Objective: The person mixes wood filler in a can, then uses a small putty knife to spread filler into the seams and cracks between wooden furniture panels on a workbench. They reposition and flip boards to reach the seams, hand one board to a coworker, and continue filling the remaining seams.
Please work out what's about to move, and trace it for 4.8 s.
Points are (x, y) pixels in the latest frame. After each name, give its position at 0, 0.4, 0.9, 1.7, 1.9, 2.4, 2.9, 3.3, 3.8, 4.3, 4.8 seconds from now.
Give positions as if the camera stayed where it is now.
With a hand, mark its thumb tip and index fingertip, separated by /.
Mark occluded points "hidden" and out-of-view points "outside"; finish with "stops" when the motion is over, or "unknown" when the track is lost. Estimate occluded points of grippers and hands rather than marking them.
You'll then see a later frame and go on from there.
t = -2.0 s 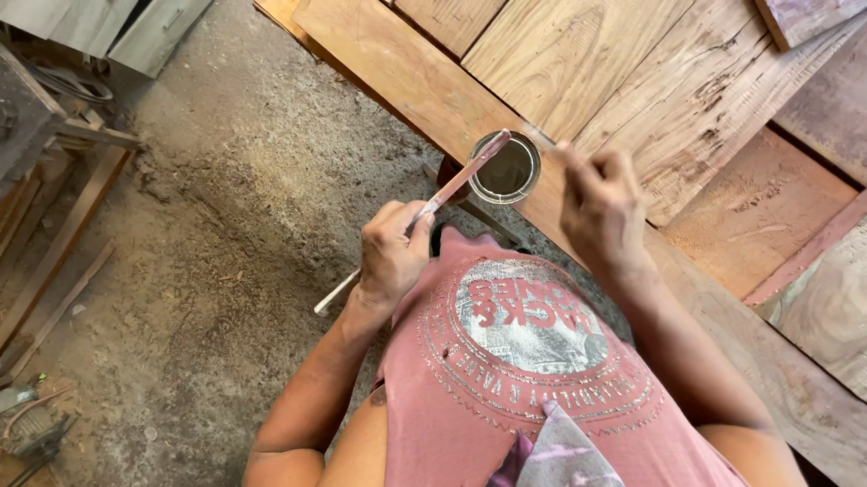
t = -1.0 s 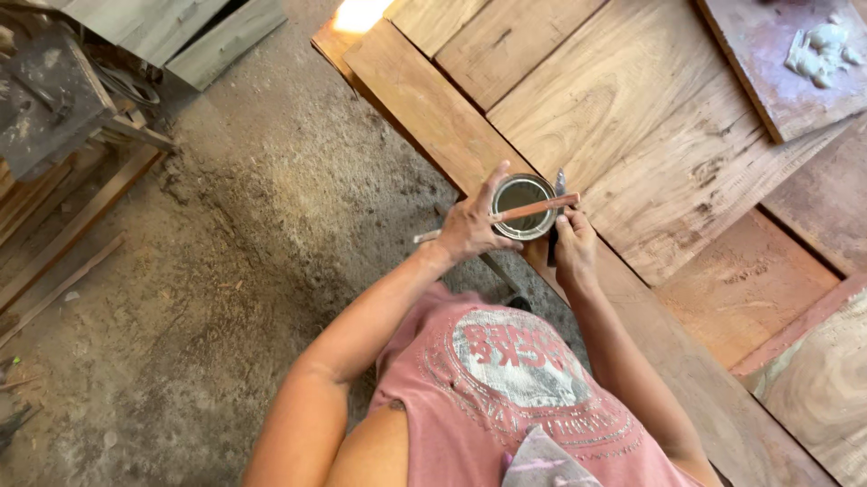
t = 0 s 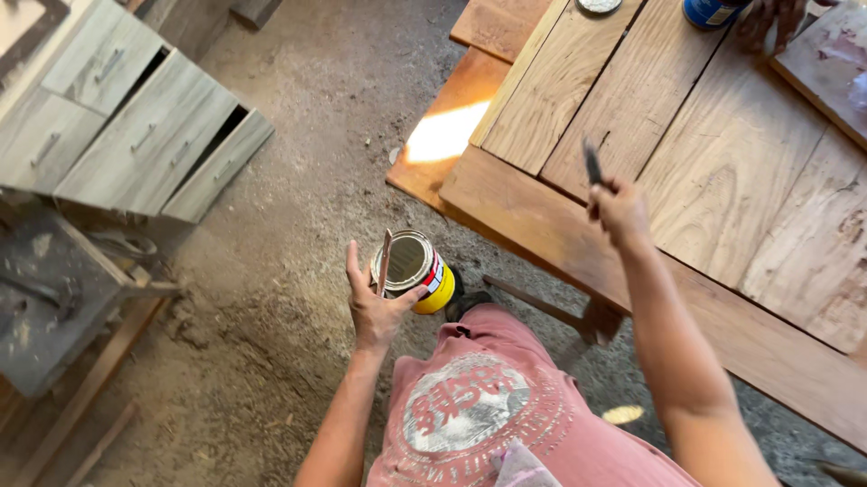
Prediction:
yellow epoxy can: (413, 271) (462, 147) (514, 154) (529, 171) stops
round metal can lid: (599, 4) (599, 4) (626, 90) (668, 301) (673, 283) (649, 283) (653, 292) (667, 292) (672, 294) (661, 285) (669, 288)
long flat stirring stick: (383, 268) (446, 161) (482, 153) (558, 220) (625, 233) (612, 212) stops
small putty knife: (593, 168) outside (646, 74) (693, 309) (701, 290) (701, 345) (680, 327) (684, 306) (672, 296) (723, 292) (712, 290)
left hand: (424, 290)/(353, 242) (471, 199)/(429, 125) (500, 205)/(501, 130) (519, 235)/(546, 214) (591, 245)/(613, 217) (614, 301)/(662, 253) (624, 315)/(652, 262) (646, 319)/(667, 262) (649, 322)/(672, 267) (615, 279)/(690, 248) (627, 308)/(694, 258)
right hand: (596, 191)/(592, 192) (582, 18)/outside (597, 108)/(670, 65) (638, 279)/(724, 328) (645, 262)/(730, 306) (710, 367)/(717, 362) (679, 354)/(690, 329) (676, 334)/(690, 316) (678, 327)/(681, 299) (750, 309)/(743, 297) (745, 300)/(731, 288)

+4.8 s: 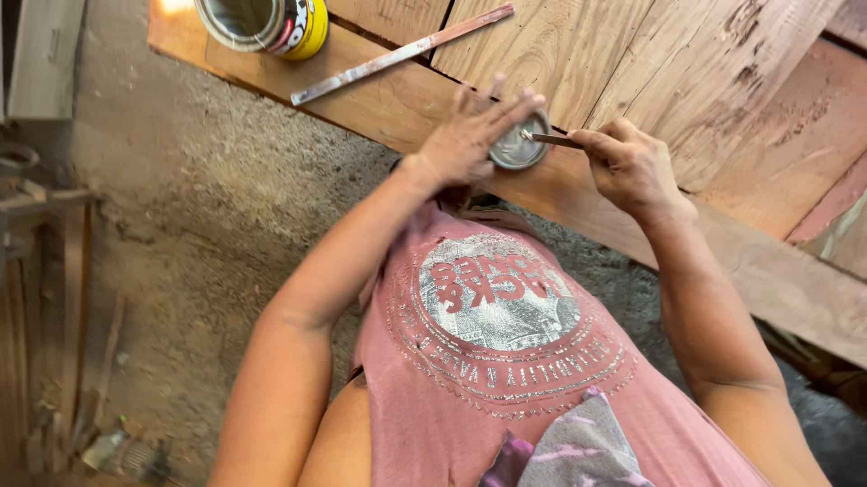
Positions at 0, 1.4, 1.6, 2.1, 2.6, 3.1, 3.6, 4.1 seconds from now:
round metal can lid: (519, 141) (498, 138) (494, 137) (498, 135) (508, 125) (524, 130) stops
small putty knife: (555, 139) (644, 33) outside outside (656, 20) (567, 129) (569, 126) (546, 116)
left hand: (485, 168)/(535, 101) (497, 180)/(471, 104) (489, 180)/(469, 109) (490, 173)/(473, 111) (502, 164)/(486, 97) (519, 170)/(504, 102) stops
right hand: (590, 147)/(574, 135) (663, 56)/(664, 34) outside outside unknown

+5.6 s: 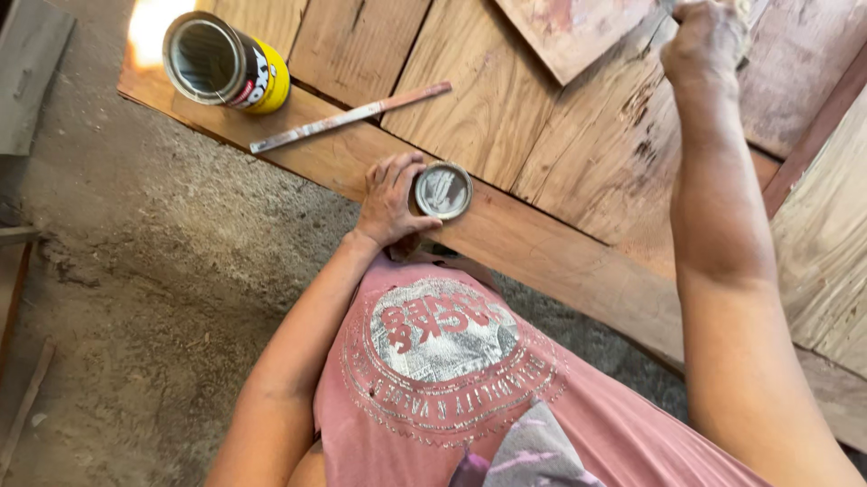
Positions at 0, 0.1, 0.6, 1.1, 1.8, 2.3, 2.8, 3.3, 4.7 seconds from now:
round metal can lid: (443, 191) (442, 190) (435, 195) (448, 174) (218, 63) (257, 67) (257, 61) (215, 58) (215, 58)
long flat stirring stick: (351, 116) (351, 116) (351, 116) (351, 116) (351, 116) (351, 116) (351, 116) (383, 118) (369, 152)
small putty knife: (672, 8) outside (571, 176) (527, 197) (456, 209) (462, 212) (481, 190) (494, 217) (462, 137)
left hand: (437, 224)/(421, 167) (438, 223)/(422, 167) (428, 229)/(419, 156) (451, 199)/(476, 149) (287, 134)/(232, 28) (270, 106)/(298, 34) (257, 115)/(283, 28) (368, 145)/(362, 126) (361, 158)/(364, 149)
right hand: (690, 30)/outside (696, 20)/outside (578, 188)/(577, 180) (530, 214)/(532, 207) (455, 226)/(459, 221) (459, 229)/(466, 220) (481, 210)/(488, 198) (486, 237)/(504, 219) (459, 160)/(458, 147)

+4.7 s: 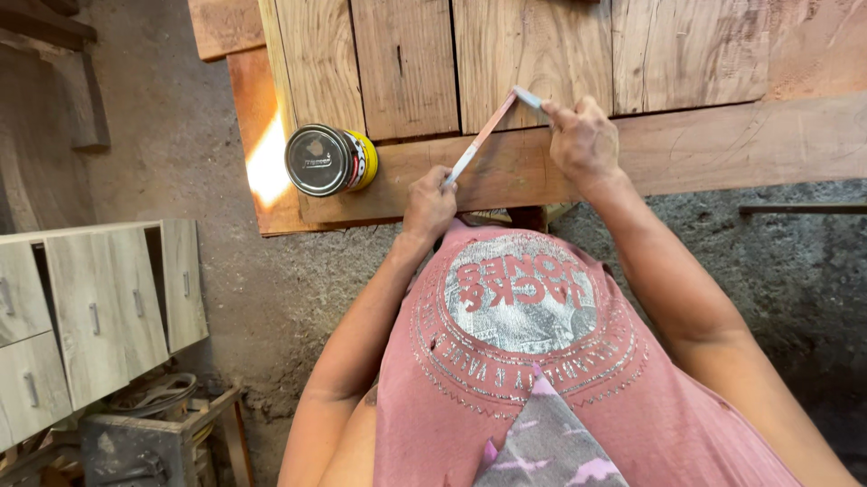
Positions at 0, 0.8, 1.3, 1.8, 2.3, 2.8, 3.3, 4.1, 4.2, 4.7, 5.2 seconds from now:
small putty knife: (534, 103) (516, 119) (530, 106) (540, 96) (520, 126) (524, 117) (547, 103) (549, 104) (539, 109) (563, 92) (544, 100)
right hand: (542, 124)/(534, 114) (545, 128)/(528, 116) (548, 125)/(539, 107) (551, 116)/(545, 99) (549, 136)/(536, 120) (547, 136)/(538, 119) (558, 126)/(553, 109) (563, 123)/(553, 108) (559, 124)/(551, 107) (579, 112)/(573, 86) (554, 115)/(544, 94)

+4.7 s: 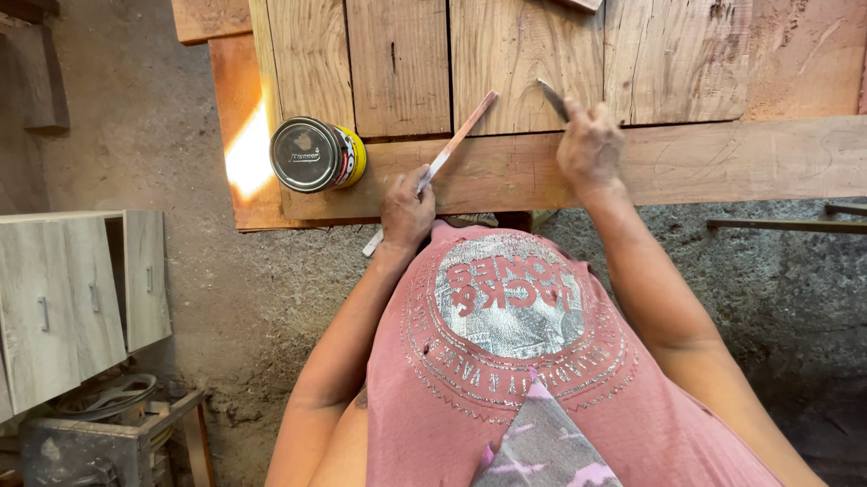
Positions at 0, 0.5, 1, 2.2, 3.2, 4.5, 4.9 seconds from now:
small putty knife: (554, 100) (535, 106) (508, 103) outside outside (522, 93) (510, 104)
left hand: (430, 181)/(428, 162) (433, 180)/(430, 165) (437, 180)/(432, 176) (438, 189)/(435, 181) (434, 191)/(434, 185) (438, 177)/(444, 181) (432, 173)/(442, 177)
right hand: (569, 120)/(564, 95) (544, 122)/(535, 101) (523, 121)/(514, 103) (629, 14)/outside outside (535, 107)/(530, 93) (528, 109)/(525, 98)

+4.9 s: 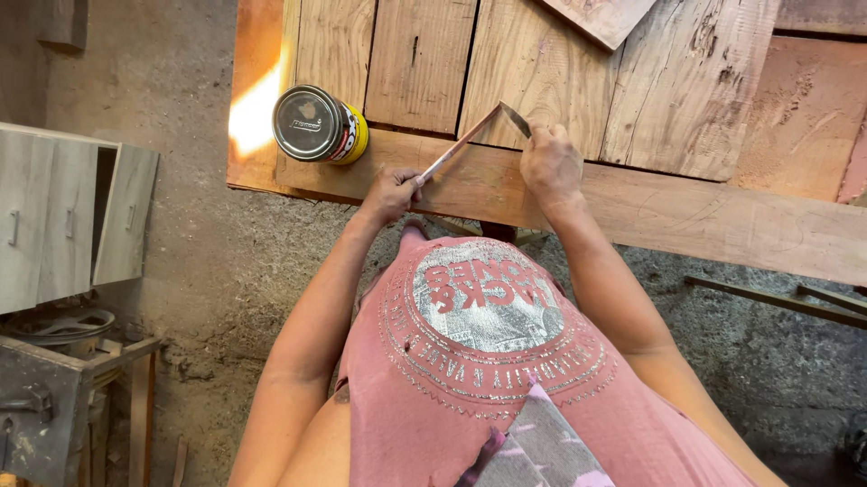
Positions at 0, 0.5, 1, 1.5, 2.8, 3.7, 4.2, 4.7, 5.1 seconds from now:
yellow epoxy can: (321, 127) (321, 127) (321, 127) (321, 127) (362, 89) outside outside outside outside
round metal can lid: (308, 123) (308, 123) (308, 123) (308, 123) (353, 55) outside outside outside outside
long flat stirring stick: (425, 176) (426, 169) (417, 170) (286, 138) (140, 306) outside outside outside outside
small putty knife: (518, 122) (555, 110) (601, 38) (543, 167) (362, 7) outside outside outside outside
left hand: (429, 172)/(438, 178) (425, 168)/(435, 175) (421, 182)/(421, 179) (308, 161)/(299, 148) (167, 326)/(159, 322) outside outside outside outside
right hand: (533, 131)/(533, 119) (560, 118)/(560, 110) (596, 60)/(595, 47) (554, 181)/(549, 177) (367, 86)/(396, 25) outside outside outside outside

